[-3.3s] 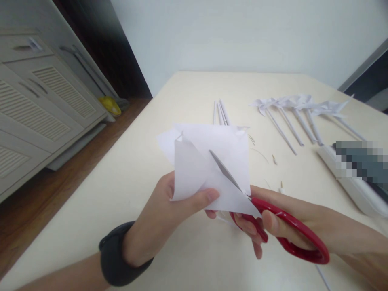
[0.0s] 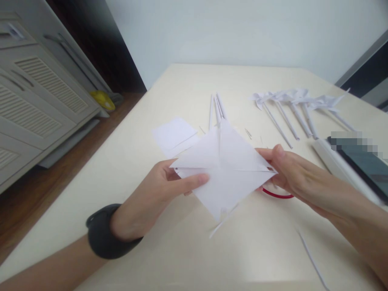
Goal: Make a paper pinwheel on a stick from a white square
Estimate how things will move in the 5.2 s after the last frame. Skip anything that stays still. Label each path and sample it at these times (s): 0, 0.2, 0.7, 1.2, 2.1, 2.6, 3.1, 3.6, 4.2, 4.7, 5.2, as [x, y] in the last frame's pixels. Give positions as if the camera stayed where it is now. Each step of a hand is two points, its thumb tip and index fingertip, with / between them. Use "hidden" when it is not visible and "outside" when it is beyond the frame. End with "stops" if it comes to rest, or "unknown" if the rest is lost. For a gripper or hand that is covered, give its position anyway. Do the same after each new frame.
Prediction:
white paper square with diagonal cuts (pinwheel head): [221, 170] [225, 182] [229, 204] [223, 214] [223, 218] [222, 211] [221, 201] [220, 197] [222, 194] stops
left hand: [203, 182]/[212, 165] [210, 195]/[218, 189] [220, 199]/[225, 195] [220, 211]/[233, 199] [220, 214]/[215, 200] [222, 200]/[208, 194] [217, 196]/[204, 189] [215, 195]/[203, 185] [214, 191]/[223, 171] [218, 197]/[226, 174] [220, 198]/[220, 199]
right hand: [265, 153]/[252, 180] [250, 170]/[249, 179] [246, 197]/[252, 205] [241, 199]/[251, 207] [238, 193]/[223, 200] [235, 197]/[220, 209] [236, 190]/[230, 191] [234, 188]/[236, 156] [233, 190]/[232, 164] [231, 192]/[230, 168] [231, 195]/[232, 170]

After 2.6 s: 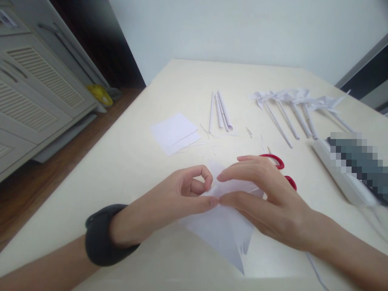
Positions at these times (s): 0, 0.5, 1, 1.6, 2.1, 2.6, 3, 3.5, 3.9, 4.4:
white paper square with diagonal cuts (pinwheel head): [223, 210] [222, 200] [221, 196] [223, 193] [223, 195] [224, 195] [223, 191] [221, 188] [220, 190] [215, 195]
left hand: [223, 198]/[209, 192] [218, 194]/[204, 187] [216, 194]/[204, 183] [215, 189]/[223, 169] [218, 195]/[226, 173] [220, 197]/[220, 197] [218, 192]/[216, 193] [216, 187]/[214, 188] [218, 191]/[223, 178] [220, 193]/[225, 184]
right hand: [236, 196]/[221, 207] [236, 188]/[230, 190] [234, 186]/[237, 154] [234, 189]/[233, 163] [231, 191]/[231, 167] [232, 193]/[233, 168] [238, 184]/[237, 162] [247, 164]/[246, 165] [249, 175]/[241, 172] [235, 187]/[227, 194]

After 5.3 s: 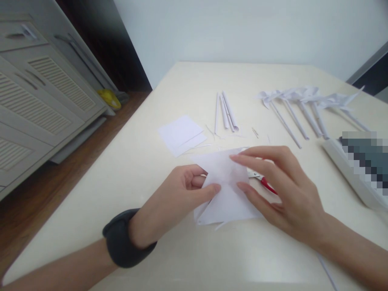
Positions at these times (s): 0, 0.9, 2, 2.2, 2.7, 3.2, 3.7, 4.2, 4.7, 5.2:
white paper square with diagonal cuts (pinwheel head): [226, 188] [232, 205] [233, 206] [231, 206] [230, 203] [230, 201] [229, 203] [230, 196] [225, 193] [216, 174]
left hand: [223, 190]/[230, 185] [225, 203]/[231, 213] [233, 199]/[245, 189] [233, 200]/[244, 190] [226, 203]/[242, 193] [227, 204]/[242, 191] [229, 199]/[244, 189] [228, 196]/[237, 182] [217, 196]/[231, 173] [204, 180]/[212, 157]
right hand: [246, 180]/[236, 161] [233, 194]/[231, 188] [233, 189]/[232, 184] [232, 193]/[230, 184] [237, 194]/[241, 192] [237, 192]/[237, 190] [237, 197]/[239, 193] [237, 194]/[238, 192] [246, 185]/[242, 169] [240, 187]/[256, 202]

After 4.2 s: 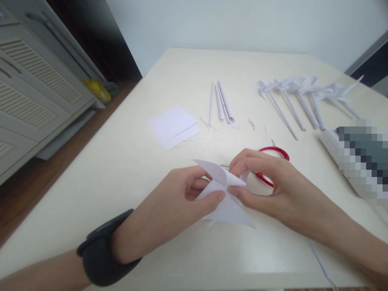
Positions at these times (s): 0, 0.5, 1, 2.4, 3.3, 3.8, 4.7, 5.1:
white paper square with diagonal cuts (pinwheel head): [226, 192] [220, 190] [210, 169] [212, 176] [218, 189] [221, 189] stops
left hand: [223, 192]/[233, 178] [212, 193]/[228, 168] [198, 176]/[206, 151] [213, 174]/[216, 163] [218, 185]/[230, 178] [219, 188]/[226, 186] [219, 185]/[229, 181] [224, 189]/[235, 180]
right hand: [233, 190]/[234, 188] [243, 182]/[239, 164] [237, 183]/[253, 198] [250, 187]/[251, 190] [234, 192]/[232, 191] [236, 189]/[230, 190] [232, 191]/[230, 192] [232, 185]/[228, 187]

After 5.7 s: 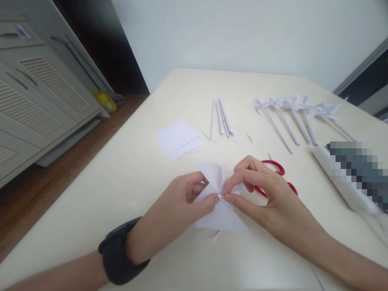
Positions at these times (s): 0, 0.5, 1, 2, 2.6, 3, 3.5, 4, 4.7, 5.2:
white paper square with diagonal cuts (pinwheel head): [220, 199] [221, 199] [220, 200] [220, 191] [224, 195] [223, 198] [223, 202] [223, 203] [223, 195] [216, 186]
left hand: [221, 195]/[229, 190] [220, 199]/[224, 194] [220, 197]/[231, 187] [217, 188]/[227, 175] [220, 196]/[228, 192] [221, 202]/[235, 190] [222, 201]/[238, 187] [223, 203]/[239, 187] [219, 191]/[227, 179] [218, 185]/[223, 173]
right hand: [230, 195]/[227, 197] [232, 193]/[228, 195] [232, 193]/[227, 195] [228, 194]/[240, 160] [232, 200]/[234, 162] [230, 198]/[233, 160] [232, 201]/[233, 162] [232, 201]/[232, 162] [237, 192]/[253, 143] [224, 231]/[214, 233]

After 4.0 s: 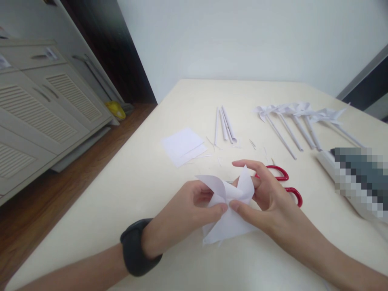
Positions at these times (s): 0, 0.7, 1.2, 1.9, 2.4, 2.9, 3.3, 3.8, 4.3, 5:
white paper square with diagonal cuts (pinwheel head): [228, 206] [228, 198] [221, 189] [222, 191] [224, 193] [224, 195] [226, 200] [224, 199] [225, 201] [225, 224]
left hand: [228, 206]/[243, 191] [224, 194]/[232, 183] [223, 188]/[227, 177] [220, 188]/[226, 184] [221, 194]/[225, 196] [224, 195]/[232, 188] [223, 201]/[234, 192] [223, 199]/[235, 196] [221, 201]/[235, 196] [217, 220]/[230, 226]
right hand: [236, 203]/[236, 167] [241, 196]/[254, 148] [229, 233]/[219, 235] [236, 200]/[230, 200] [234, 198]/[231, 199] [233, 199]/[229, 199] [236, 198]/[232, 199] [235, 198]/[230, 200] [235, 199]/[229, 201] [221, 143]/[217, 136]

